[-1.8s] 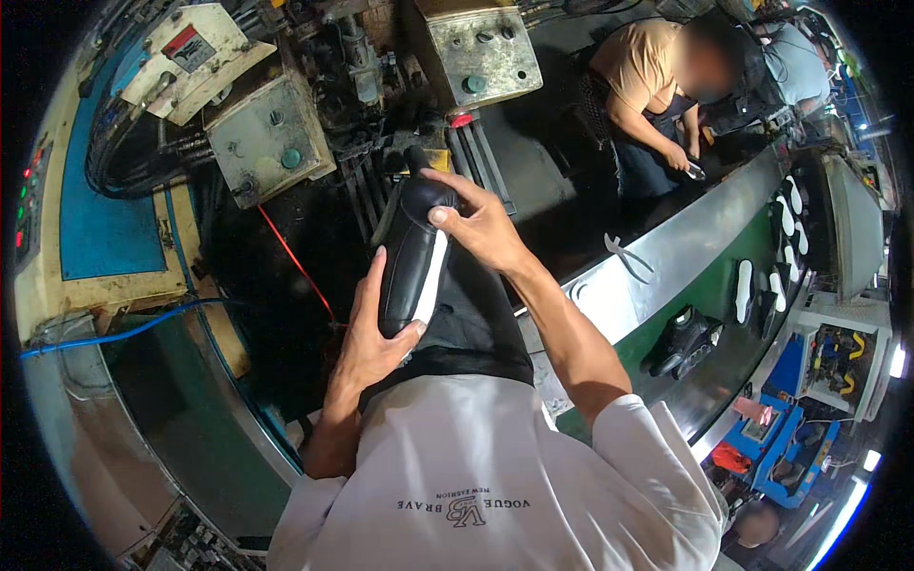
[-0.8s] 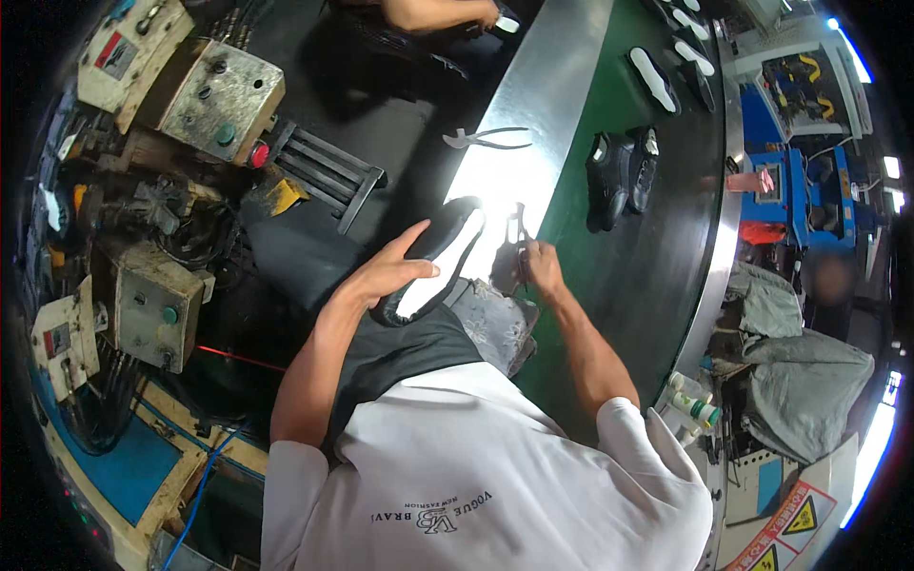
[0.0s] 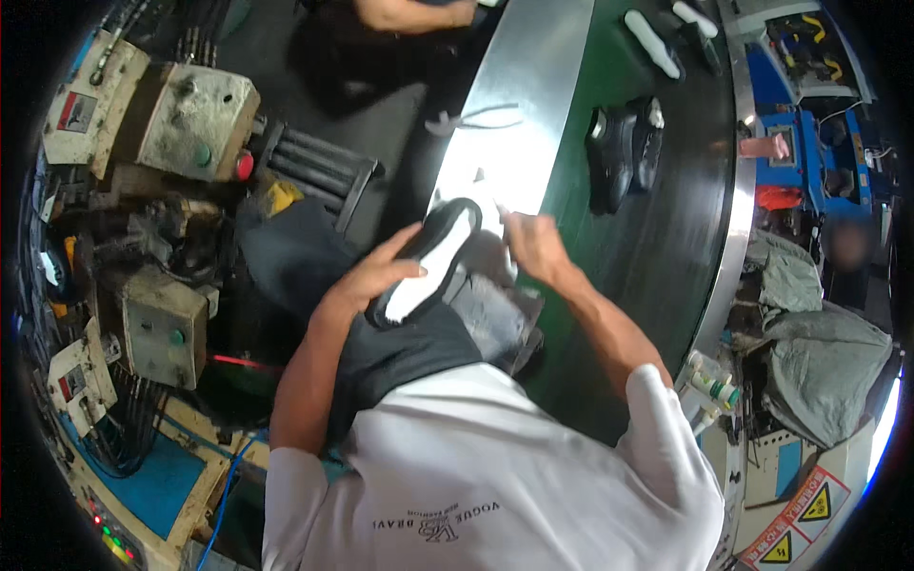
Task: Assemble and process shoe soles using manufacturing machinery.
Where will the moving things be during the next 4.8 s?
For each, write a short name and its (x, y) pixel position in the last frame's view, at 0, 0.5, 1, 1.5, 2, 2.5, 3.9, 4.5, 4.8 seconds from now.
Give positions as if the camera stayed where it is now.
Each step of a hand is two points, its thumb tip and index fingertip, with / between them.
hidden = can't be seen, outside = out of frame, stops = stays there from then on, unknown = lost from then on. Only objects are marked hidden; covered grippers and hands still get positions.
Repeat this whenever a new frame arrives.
black shoe with white insole: (428, 263) (425, 260) (421, 262) (413, 257) (292, 317) (327, 477) (198, 555) hidden hidden
black shoe with white insole: (54, 268) (54, 268) (54, 268) (54, 268) (54, 268) (54, 268) (107, 337) (200, 363) (255, 346)
metal lasting pliers: (497, 211) (522, 199) (483, 207) (499, 234) (473, 236) (473, 236) hidden hidden (497, 229)
left hand: (422, 271)/(422, 230) (417, 269)/(420, 232) (413, 258)/(417, 225) (411, 289)/(387, 228) (342, 360)/(273, 309) (319, 489)/(314, 492) (187, 351)/(113, 344) (271, 373)/(212, 365) (323, 372)/(263, 336)
right hand: (505, 207)/(508, 228) (513, 214)/(498, 221) (492, 211)/(494, 242) (505, 241)/(518, 255) (289, 246)/(285, 210) (311, 297)/(304, 295) (167, 295)/(153, 206) (312, 247)/(297, 210) (494, 234)/(507, 203)

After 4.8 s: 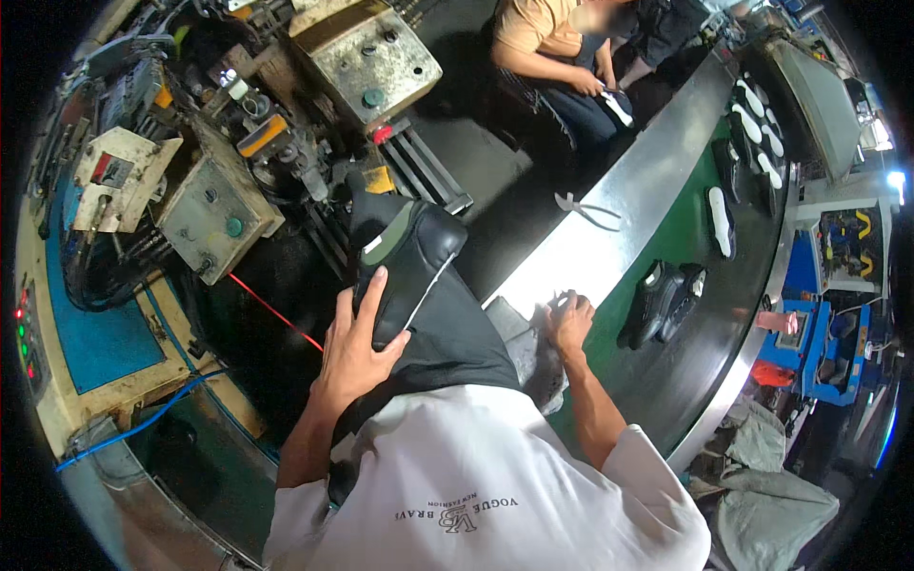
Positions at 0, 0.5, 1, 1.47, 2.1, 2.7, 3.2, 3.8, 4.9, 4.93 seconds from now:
black shoe with white insole: (408, 268) (434, 303) (426, 309) (422, 311) (352, 331) (193, 436) hidden hidden hidden hidden
black shoe with white insole: (648, 303) (648, 303) (648, 303) (648, 303) (648, 303) (648, 303) (648, 303) (633, 314) (454, 254) (445, 259)
metal lasting pliers: (558, 305) (536, 267) (505, 216) (459, 257) (431, 251) (427, 260) (556, 303) (569, 286) stops
left hand: (401, 336)/(384, 270) (434, 337)/(410, 275) (428, 338)/(402, 282) (422, 332)/(402, 282) (358, 347)/(340, 318) (227, 434)/(217, 433) (475, 272)/(485, 257) (462, 275)/(469, 264) (445, 253)/(440, 218) (441, 259)/(434, 222)
right hand: (553, 308)/(575, 289) (530, 289)/(537, 268) (481, 243)/(491, 225) (487, 270)/(489, 254) (454, 273)/(457, 263) (454, 278)/(454, 268) (533, 292)/(543, 292) (603, 337)/(630, 342) (459, 271)/(481, 236) (455, 272)/(476, 237)

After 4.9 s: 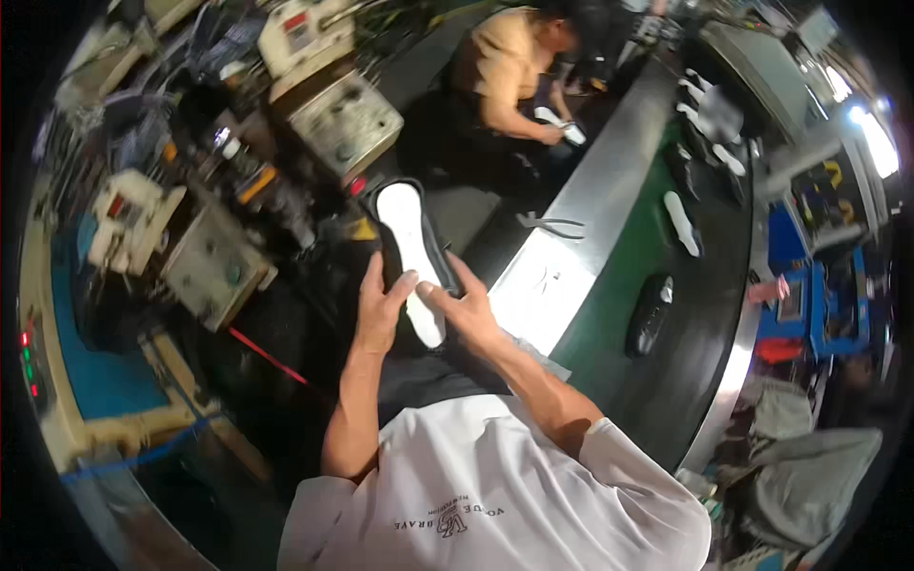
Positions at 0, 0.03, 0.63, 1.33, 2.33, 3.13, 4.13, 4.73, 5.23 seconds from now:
black shoe with white insole: (411, 261) (404, 267) (375, 334) (383, 330) (386, 325) (391, 325) (403, 316) (405, 320) (396, 301)
left hand: (410, 272)/(403, 246) (407, 278)/(398, 250) (353, 287)/(346, 267) (349, 291)/(348, 268) (354, 284)/(359, 261) (361, 281)/(363, 262) (357, 276)/(368, 257) (379, 280)/(370, 267) (357, 269)/(356, 259)
right hand: (425, 286)/(443, 258) (422, 288)/(438, 260) (395, 328)/(404, 296) (366, 301)/(369, 274) (379, 272)/(365, 257) (381, 290)/(376, 266) (401, 268)/(390, 259) (395, 296)/(402, 265) (433, 363)/(402, 336)

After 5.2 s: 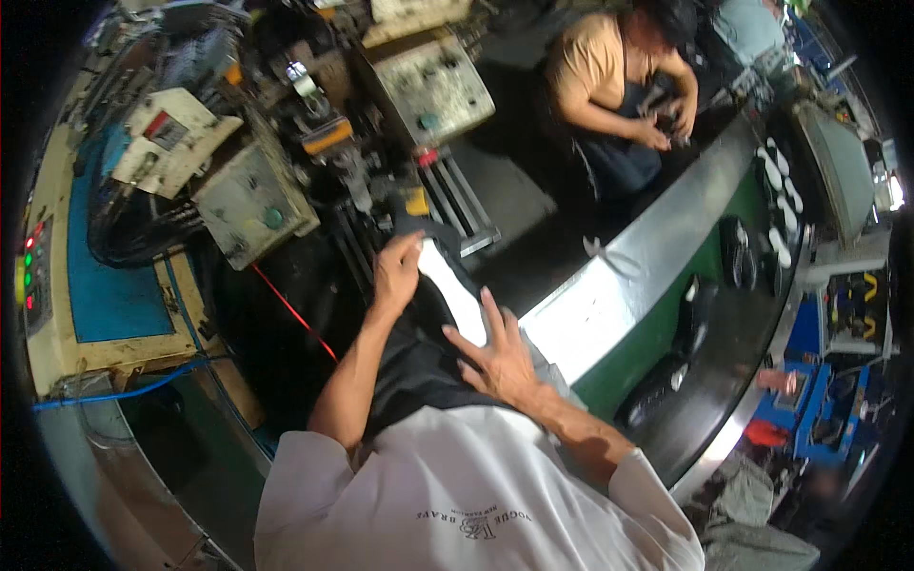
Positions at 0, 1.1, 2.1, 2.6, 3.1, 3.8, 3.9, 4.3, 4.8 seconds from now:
black shoe with white insole: (451, 295) (304, 76) (274, 34) (260, 27) (254, 41) stops
black shoe with white insole: (653, 390) (653, 390) (653, 390) (653, 390) (653, 390) (648, 404) (645, 402) (628, 359) (442, 272)
left hand: (417, 246)/(418, 234) (167, 226)/(154, 212) (161, 224)/(155, 217) (160, 232)/(152, 226) (150, 223)/(148, 220) (163, 219)/(155, 223) (186, 248)/(184, 247) (504, 286)/(503, 254) (438, 284)/(435, 258)
right hand: (467, 366)/(447, 333) (308, 144)/(294, 104) (269, 75)/(259, 45) (247, 68)/(244, 35) (446, 255)/(443, 222) (630, 396)/(650, 408) (626, 397)/(646, 412) (627, 367)/(606, 354) (459, 282)/(474, 260)

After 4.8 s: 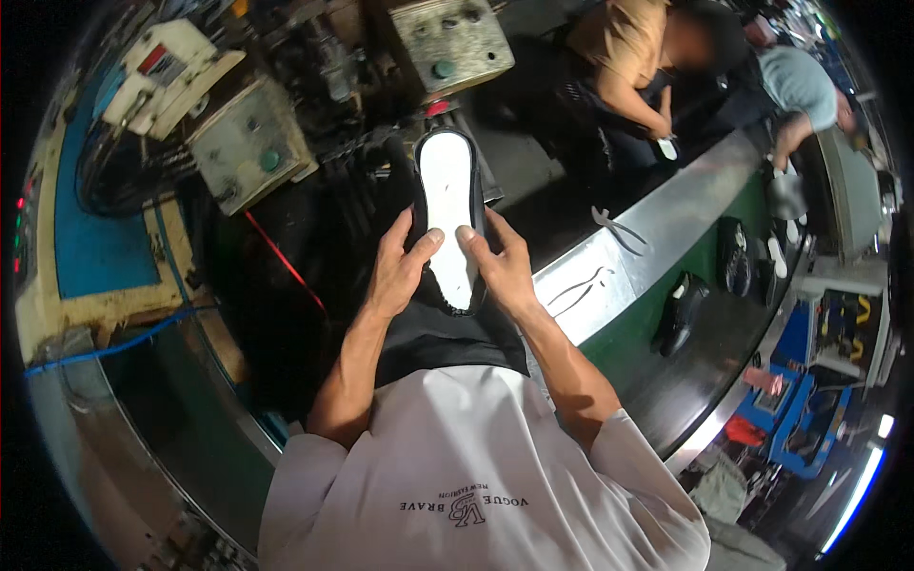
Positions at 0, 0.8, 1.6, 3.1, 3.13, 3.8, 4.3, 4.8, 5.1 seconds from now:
black shoe with white insole: (448, 217) (423, 278) (422, 273) (449, 257) (450, 256) (455, 246) (458, 222) (439, 229) (454, 178)
left hand: (439, 233)/(437, 206) (403, 213)/(402, 185) (397, 211)/(400, 185) (406, 206)/(418, 184) (408, 206)/(418, 184) (437, 214)/(437, 192) (432, 276)/(428, 247) (409, 189)/(413, 181) (369, 158)/(377, 157)
right hand: (462, 232)/(478, 212) (438, 266)/(443, 222) (403, 241)/(417, 188) (436, 221)/(432, 178) (435, 221)/(432, 178) (440, 229)/(461, 193) (468, 316)/(445, 265) (474, 318)/(447, 279) (478, 299)/(470, 252)

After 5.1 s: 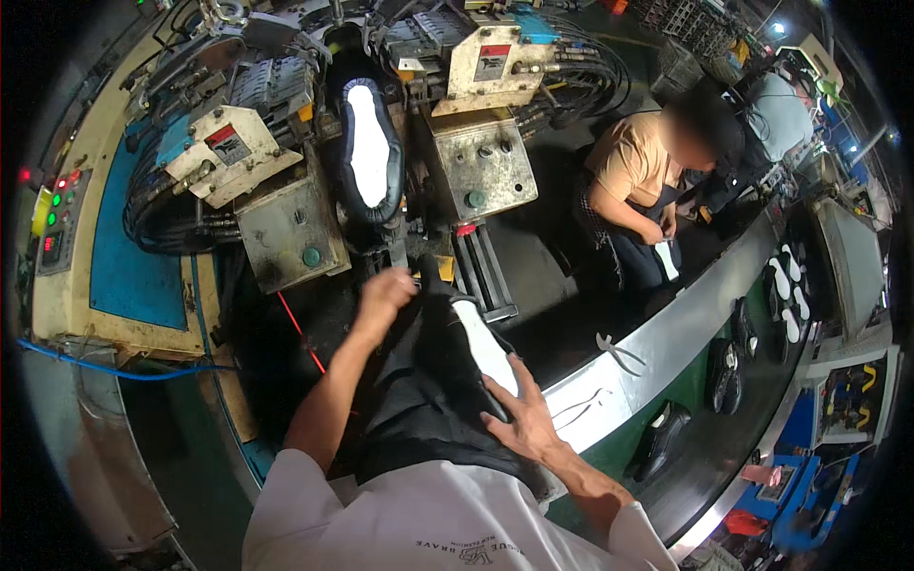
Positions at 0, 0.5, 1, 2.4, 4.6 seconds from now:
black shoe with white insole: (368, 146) (344, 168) (301, 357) (348, 314) (182, 448)
black shoe with white insole: (486, 357) (431, 176) (362, 124) (334, 68) (347, 73)
left hand: (405, 279)/(412, 278) (322, 170)/(336, 155) (277, 370)/(319, 354) (337, 337)/(350, 325) (200, 444)/(183, 440)
right hand: (487, 418)/(485, 379) (444, 275)/(439, 215) (370, 201)/(362, 150) (332, 119)/(329, 78) (444, 345)/(439, 339)

